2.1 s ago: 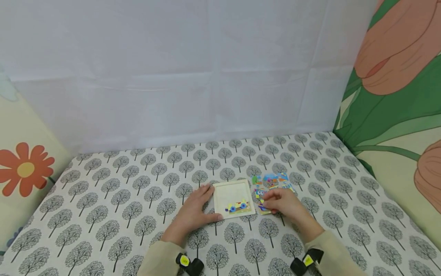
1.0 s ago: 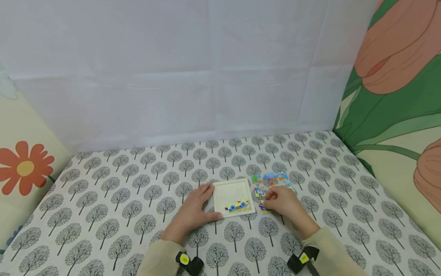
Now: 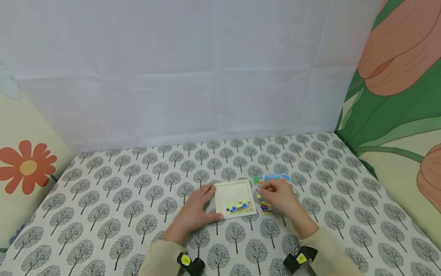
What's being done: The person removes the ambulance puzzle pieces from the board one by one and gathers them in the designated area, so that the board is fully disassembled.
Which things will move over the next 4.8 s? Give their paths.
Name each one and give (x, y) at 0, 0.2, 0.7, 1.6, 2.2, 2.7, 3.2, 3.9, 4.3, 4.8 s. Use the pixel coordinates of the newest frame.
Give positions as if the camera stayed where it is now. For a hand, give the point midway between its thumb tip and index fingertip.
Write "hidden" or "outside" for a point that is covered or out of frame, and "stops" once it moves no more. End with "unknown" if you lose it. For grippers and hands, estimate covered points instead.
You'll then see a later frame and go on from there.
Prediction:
right hand: (245, 190) (241, 190) (232, 192) (218, 200) (217, 205) (218, 207) (219, 208) (220, 208) (218, 204) (220, 201)

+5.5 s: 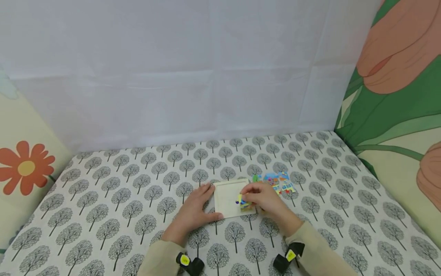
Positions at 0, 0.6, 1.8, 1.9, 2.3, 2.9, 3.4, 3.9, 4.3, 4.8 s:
yellow puzzle piece with blue wheel: (242, 201) (259, 198) (278, 201) (278, 201) (278, 203) stops
right hand: (227, 195) (243, 193) (263, 195) (263, 195) (263, 198) (264, 199) (265, 196) (262, 189) (256, 188) (246, 192)

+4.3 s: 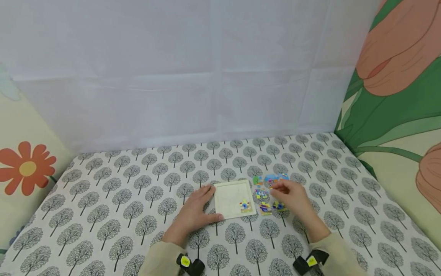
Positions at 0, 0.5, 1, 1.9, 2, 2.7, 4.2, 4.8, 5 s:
yellow corner puzzle piece with wheel: (245, 206) (245, 206) (245, 206) (245, 205) (245, 205) (245, 205) (247, 202) (263, 193) (272, 192)
right hand: (256, 189) (247, 193) (235, 197) (229, 204) (229, 205) (230, 205) (229, 197) (248, 189) (255, 187)

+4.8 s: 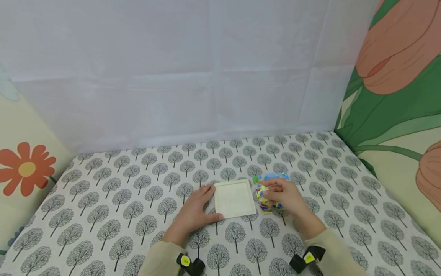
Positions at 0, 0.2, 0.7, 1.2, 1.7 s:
yellow corner puzzle piece with wheel: (263, 192) (272, 191) (286, 193) (296, 199) (295, 200)
right hand: (248, 188) (255, 187) (269, 188) (279, 194) (280, 196)

